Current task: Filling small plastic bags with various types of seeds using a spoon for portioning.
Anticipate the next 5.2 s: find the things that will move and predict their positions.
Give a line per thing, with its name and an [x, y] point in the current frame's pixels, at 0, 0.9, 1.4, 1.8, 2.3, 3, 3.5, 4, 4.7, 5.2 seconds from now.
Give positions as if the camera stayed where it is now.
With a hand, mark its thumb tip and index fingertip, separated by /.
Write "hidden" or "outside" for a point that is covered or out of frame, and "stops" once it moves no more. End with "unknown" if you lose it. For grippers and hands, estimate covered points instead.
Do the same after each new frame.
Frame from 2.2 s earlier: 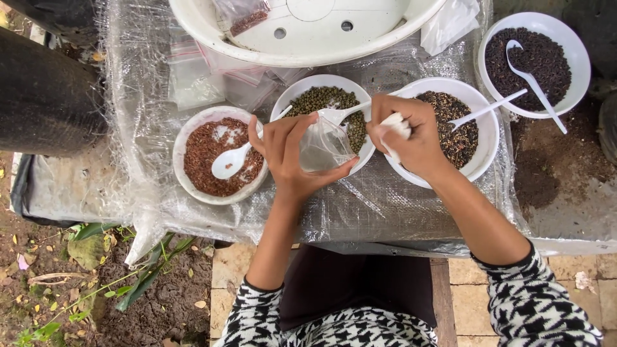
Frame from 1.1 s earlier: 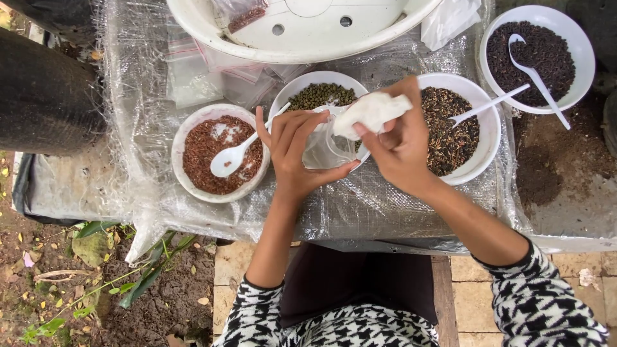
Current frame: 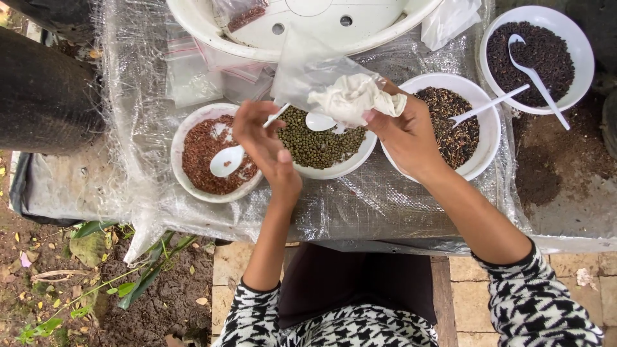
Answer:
small clear zip bag: [313, 75] [285, 103] [279, 103] [285, 117] [287, 133] [311, 132] [324, 112] [329, 124] [315, 130] [297, 122]
crumpled white tissue: [355, 99] [320, 120] [298, 114] [307, 124] [310, 129] [296, 125] [312, 109] [322, 125] [337, 148] [380, 133]
left hand: [294, 151]/[254, 104] [327, 140]/[312, 139] [319, 137]/[309, 143] [318, 149]/[300, 109] [303, 158]/[310, 112] [330, 144]/[338, 125] [316, 134]/[309, 112] [317, 140]/[310, 100] [286, 127]/[287, 110] [270, 124]/[263, 108]
right hand: [361, 115]/[349, 106] [341, 136]/[331, 136] [335, 137]/[320, 120] [337, 139]/[322, 122] [339, 136]/[331, 120] [327, 143]/[318, 119] [335, 129]/[335, 111] [330, 137]/[333, 121] [353, 141]/[329, 147] [362, 107]/[366, 117]

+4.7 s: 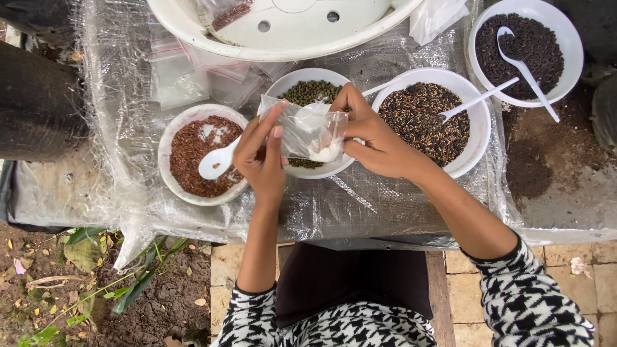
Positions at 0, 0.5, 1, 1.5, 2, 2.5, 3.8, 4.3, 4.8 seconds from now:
small clear zip bag: [303, 129] [285, 122] [306, 126] [309, 125] [298, 141] [273, 144] [258, 140] [259, 140] [264, 142]
crumpled white tissue: [326, 147] [368, 131] [371, 152] [365, 139] [385, 125] hidden [430, 78] [397, 94] [391, 102]
white plastic spoon: [370, 92] [370, 92] [370, 92] [370, 92] [340, 108] [343, 105] [356, 96] [331, 86] [325, 101]
left hand: [273, 127]/[274, 110] [257, 124]/[249, 108] [280, 125]/[279, 107] [347, 156]/[271, 97] [335, 156]/[285, 111] [311, 149]/[243, 117] [289, 157]/[230, 115] [289, 155]/[231, 114] [296, 151]/[239, 110]
right hand: [342, 139]/[317, 146] [349, 105]/[354, 115] [344, 109]/[328, 121] [338, 123]/[340, 132] [356, 97]/[372, 118] [376, 92]/[389, 75] [391, 75]/[390, 67] [373, 74]/[364, 68] [369, 78]/[359, 77]

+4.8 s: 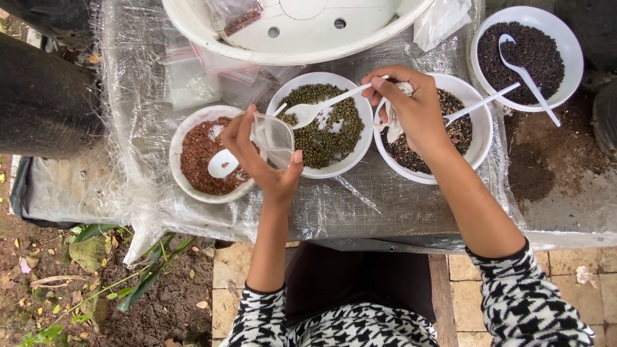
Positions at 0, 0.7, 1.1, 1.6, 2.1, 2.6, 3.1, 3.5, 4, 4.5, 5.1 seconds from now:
small clear zip bag: [273, 141] [304, 135] [308, 136] [267, 146] [264, 144] [258, 145] [302, 137] [304, 137] [303, 133] [290, 132] [338, 117]
crumpled white tissue: [396, 104] [438, 91] [414, 100] [436, 78] [400, 95] [417, 99] [443, 93] [437, 100] [446, 95] [417, 107] [389, 118]
white plastic spoon: [333, 101] [368, 82] [348, 101] [378, 66] [342, 86] [349, 84] [375, 78] [360, 94] [374, 72] [351, 114] [333, 129]
left hand: [304, 149]/[250, 109] [330, 137]/[294, 101] [333, 136]/[298, 102] [274, 171]/[251, 116] [271, 165]/[250, 114] [251, 159]/[243, 116] [329, 144]/[289, 105] [333, 139]/[292, 103] [327, 144]/[287, 103] [259, 128]/[275, 113] [328, 140]/[332, 123]
right hand: [375, 81]/[366, 80] [430, 47]/[422, 53] [397, 75]/[386, 82] [428, 50]/[411, 56] [383, 74]/[372, 75] [404, 59]/[396, 60] [446, 41]/[436, 51] [432, 69]/[419, 77] [448, 49]/[436, 57] [386, 83]/[395, 62] [362, 105]/[355, 113]

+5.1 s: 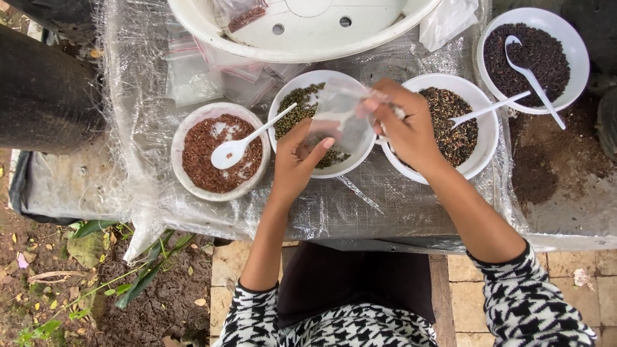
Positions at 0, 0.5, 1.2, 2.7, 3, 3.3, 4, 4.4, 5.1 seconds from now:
small clear zip bag: [342, 116] [348, 117] [342, 103] [321, 97] [316, 85] [327, 92] [319, 114] [319, 90] [321, 91]
crumpled white tissue: [393, 118] [375, 121] [370, 128] [374, 122] [379, 118] [383, 114] [370, 124] [371, 124] [376, 121]
left hand: [331, 139]/[335, 122] [323, 134]/[316, 126] [326, 136]/[315, 114] [307, 126]/[301, 118] [299, 125]/[296, 116] [313, 129]/[304, 114] [321, 130]/[323, 119] [309, 127]/[310, 123] [325, 133]/[315, 117]
right hand: [366, 104]/[359, 112] [341, 123]/[334, 120] [339, 132]/[335, 127] [343, 120]/[341, 119] [350, 111]/[342, 114] [353, 107]/[347, 110] [340, 128]/[337, 127] [343, 121]/[337, 123] [348, 116]/[338, 116]

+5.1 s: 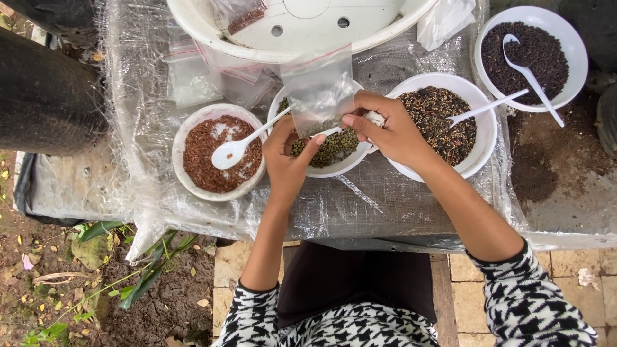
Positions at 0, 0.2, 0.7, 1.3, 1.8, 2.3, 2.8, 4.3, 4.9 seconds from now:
small clear zip bag: [319, 92] [310, 103] [311, 100] [316, 89] [311, 104] [295, 114] [280, 53] outside outside
left hand: [324, 133]/[313, 117] [328, 134]/[321, 122] [309, 126]/[315, 122] [299, 123]/[305, 120] [305, 126]/[292, 110] [289, 126]/[284, 113] [271, 33]/[273, 28] outside [191, 90]/[173, 78]
right hand: [346, 116]/[336, 116] [338, 127]/[328, 123] [342, 121]/[335, 120] [349, 112]/[339, 112] [344, 118]/[333, 118] [341, 128]/[329, 130] [350, 112]/[351, 116] stops

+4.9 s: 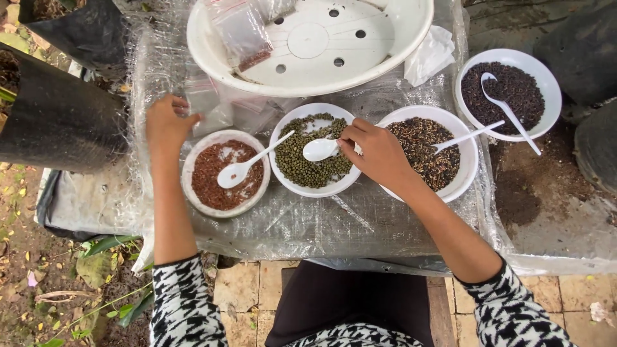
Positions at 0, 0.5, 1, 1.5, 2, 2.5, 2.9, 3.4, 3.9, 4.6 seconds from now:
crumpled white tissue: [358, 148] [357, 149] [357, 149] [376, 144] [392, 134] [392, 131] [378, 135] [378, 141] [389, 134] [398, 129]
small clear zip bag: [204, 104] [188, 98] [165, 89] [330, 154] [348, 121] [344, 111] [328, 115] [321, 126] [331, 117] [337, 115]
left hand: [203, 118]/[188, 108] [161, 94]/[158, 91] [150, 87]/[147, 77] [324, 141]/[327, 123] [335, 145]/[334, 135] [309, 127]/[306, 120] [338, 139]/[339, 140] [336, 140]/[337, 142] [315, 133]/[330, 128] [326, 139]/[335, 132]
right hand: [343, 140]/[346, 145] [343, 140]/[347, 146] [340, 141]/[345, 144] [356, 136]/[345, 133] [369, 110]/[368, 125] [370, 112]/[366, 120] [350, 128]/[351, 130] [353, 126]/[349, 134] [367, 118]/[366, 128] [372, 115]/[372, 122]

